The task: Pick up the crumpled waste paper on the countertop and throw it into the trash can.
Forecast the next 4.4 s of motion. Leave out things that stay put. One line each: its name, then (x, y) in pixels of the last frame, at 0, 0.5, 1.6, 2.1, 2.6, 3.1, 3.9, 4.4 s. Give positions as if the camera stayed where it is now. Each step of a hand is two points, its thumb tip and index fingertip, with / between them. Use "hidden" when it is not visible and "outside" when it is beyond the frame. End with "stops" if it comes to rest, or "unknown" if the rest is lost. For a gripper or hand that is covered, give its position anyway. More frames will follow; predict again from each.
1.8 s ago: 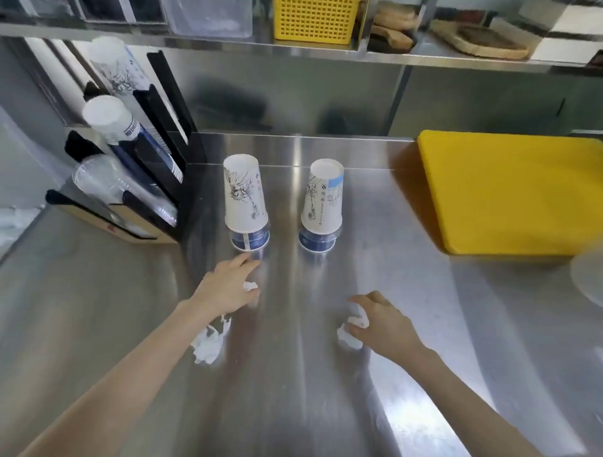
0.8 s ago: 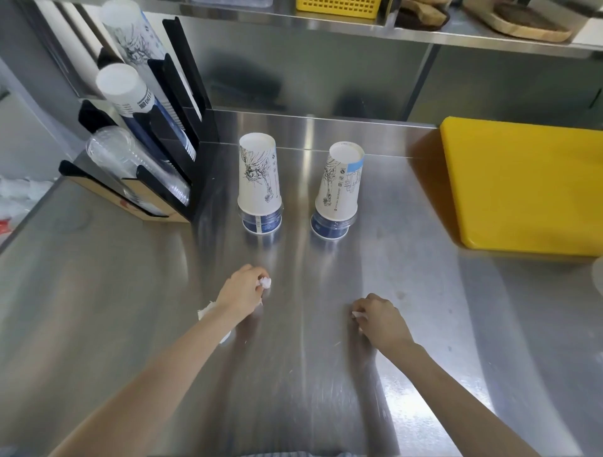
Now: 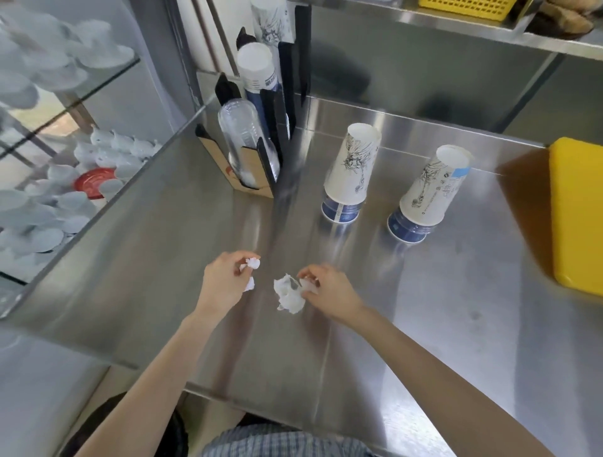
crumpled white paper: (252, 271) (231, 282) outside outside outside outside hidden hidden
large torn crumpled white paper: (288, 295) (284, 293) (166, 378) outside outside outside outside outside
left hand: (243, 261)/(257, 260) (221, 272)/(237, 273) (95, 445)/(104, 439) outside outside outside outside outside
right hand: (304, 293)/(298, 277) (277, 304)/(275, 279) (158, 385)/(155, 384) outside outside outside outside/(131, 454) outside

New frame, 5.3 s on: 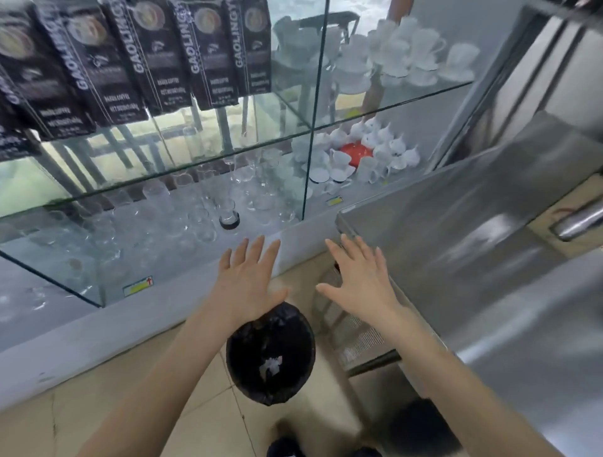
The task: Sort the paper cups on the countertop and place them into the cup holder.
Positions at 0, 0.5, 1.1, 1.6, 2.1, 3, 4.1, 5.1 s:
left hand: (295, 277)/(282, 227) (447, 250)/(442, 187) outside outside outside outside outside outside
right hand: (320, 277)/(331, 229) (471, 263)/(497, 211) outside outside outside outside outside outside

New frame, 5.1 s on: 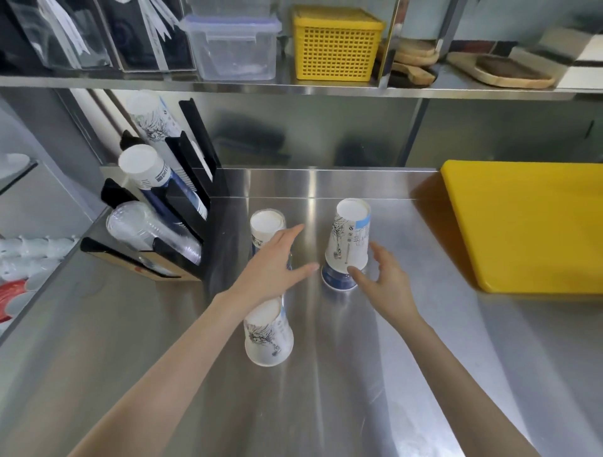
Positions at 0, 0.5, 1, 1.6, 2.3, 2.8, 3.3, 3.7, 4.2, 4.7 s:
white patterned paper cup: (349, 236) (347, 234) (352, 219) (322, 215) (252, 323) (245, 323) stops
clear plastic cup: (268, 229) (268, 229) (268, 229) (268, 229) (268, 229) (268, 229) (268, 229) (268, 238) (287, 203) (332, 305)
left hand: (319, 261)/(303, 219) (354, 225)/(336, 193) (360, 210)/(348, 179) (336, 204)/(315, 160) (251, 323)/(239, 288) (242, 299)/(224, 264) (256, 254)/(239, 227) (266, 242)/(255, 217) (281, 218)/(268, 178) (334, 318)/(315, 286)
right hand: (351, 266)/(364, 237) (350, 241)/(361, 216) (354, 223)/(368, 199) (324, 222)/(337, 188) (255, 331)/(262, 297) (256, 321)/(261, 288) (279, 248)/(289, 225) (275, 240)/(282, 217) (287, 216)/(299, 182) (342, 319)/(342, 287)

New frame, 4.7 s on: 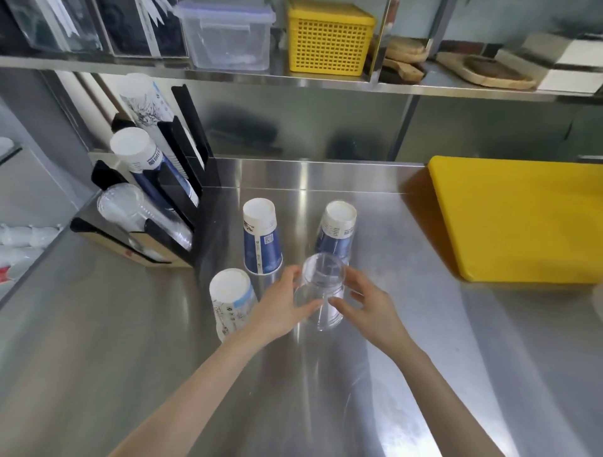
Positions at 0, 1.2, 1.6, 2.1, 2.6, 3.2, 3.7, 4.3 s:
clear plastic cup: (320, 289) (324, 313) (324, 313) (324, 313) (324, 313) hidden hidden hidden
clear plastic cup: (336, 229) (336, 229) (336, 231) (347, 197) (337, 267) (327, 305) stops
left hand: (322, 300)/(305, 270) (329, 244)/(310, 220) (337, 236)/(322, 218) (344, 210)/(327, 183) (336, 286)/(319, 256) (326, 317)/(314, 283) (331, 239)/(315, 208) (335, 221)/(329, 195)
right hand: (329, 300)/(330, 270) (349, 237)/(359, 210) (339, 224)/(350, 196) (348, 190)/(370, 154) (342, 270)/(356, 233) (330, 307)/(340, 273) (346, 253)/(360, 233) (339, 230)/(347, 212)

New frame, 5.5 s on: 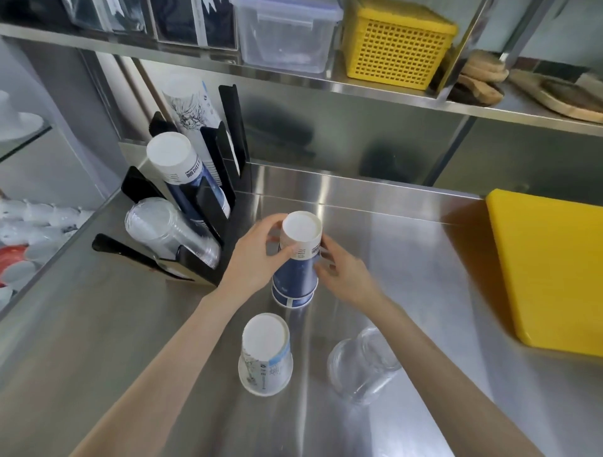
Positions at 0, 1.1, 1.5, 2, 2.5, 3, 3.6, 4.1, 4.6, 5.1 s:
blue and white paper cup: (298, 255) (297, 265) (299, 257) (291, 214) (196, 139) (148, 99) (176, 150) (169, 158) (175, 164) (175, 164)
left hand: (296, 244)/(288, 215) (292, 297)/(282, 265) (293, 289)/(280, 255) (284, 260)/(262, 209) (198, 201)/(166, 132) (158, 156)/(130, 103) (175, 187)/(165, 154) (155, 162)/(156, 137) (157, 182)/(152, 134) (193, 304)/(184, 244)
right hand: (315, 260)/(313, 227) (295, 274)/(307, 236) (297, 268)/(309, 230) (286, 239)/(305, 175) (163, 167)/(196, 66) (126, 112)/(148, 35) (164, 166)/(177, 119) (166, 166)/(168, 130) (167, 205)/(181, 149) (228, 362)/(241, 274)

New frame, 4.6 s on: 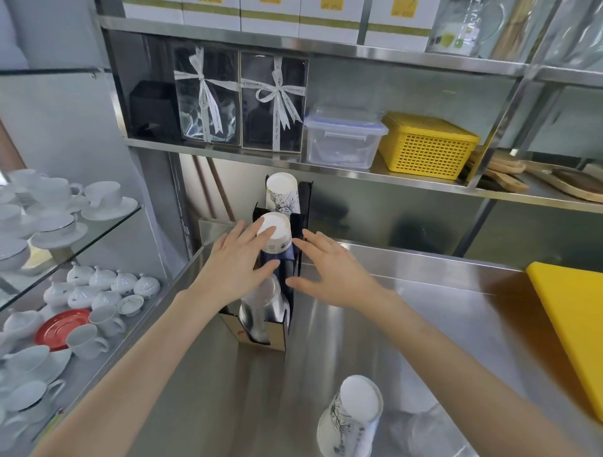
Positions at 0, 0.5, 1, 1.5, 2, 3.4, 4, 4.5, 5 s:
white patterned paper cup: (351, 418) (351, 418) (348, 420) (351, 421) (360, 381) (288, 155) (284, 193) stops
left hand: (276, 257)/(272, 222) (308, 361)/(297, 308) outside/(327, 407) outside/(331, 415) (358, 425)/(340, 373) (285, 182)/(269, 152) (283, 209)/(271, 188) (282, 191)/(271, 158) (301, 216)/(293, 173)
right hand: (286, 276)/(293, 232) (344, 419)/(345, 335) (355, 443)/(350, 377) (355, 436)/(354, 381) (368, 401)/(369, 341) (292, 154)/(296, 121) (285, 197)/(284, 170) (292, 200)/(295, 165) (343, 233)/(344, 185)

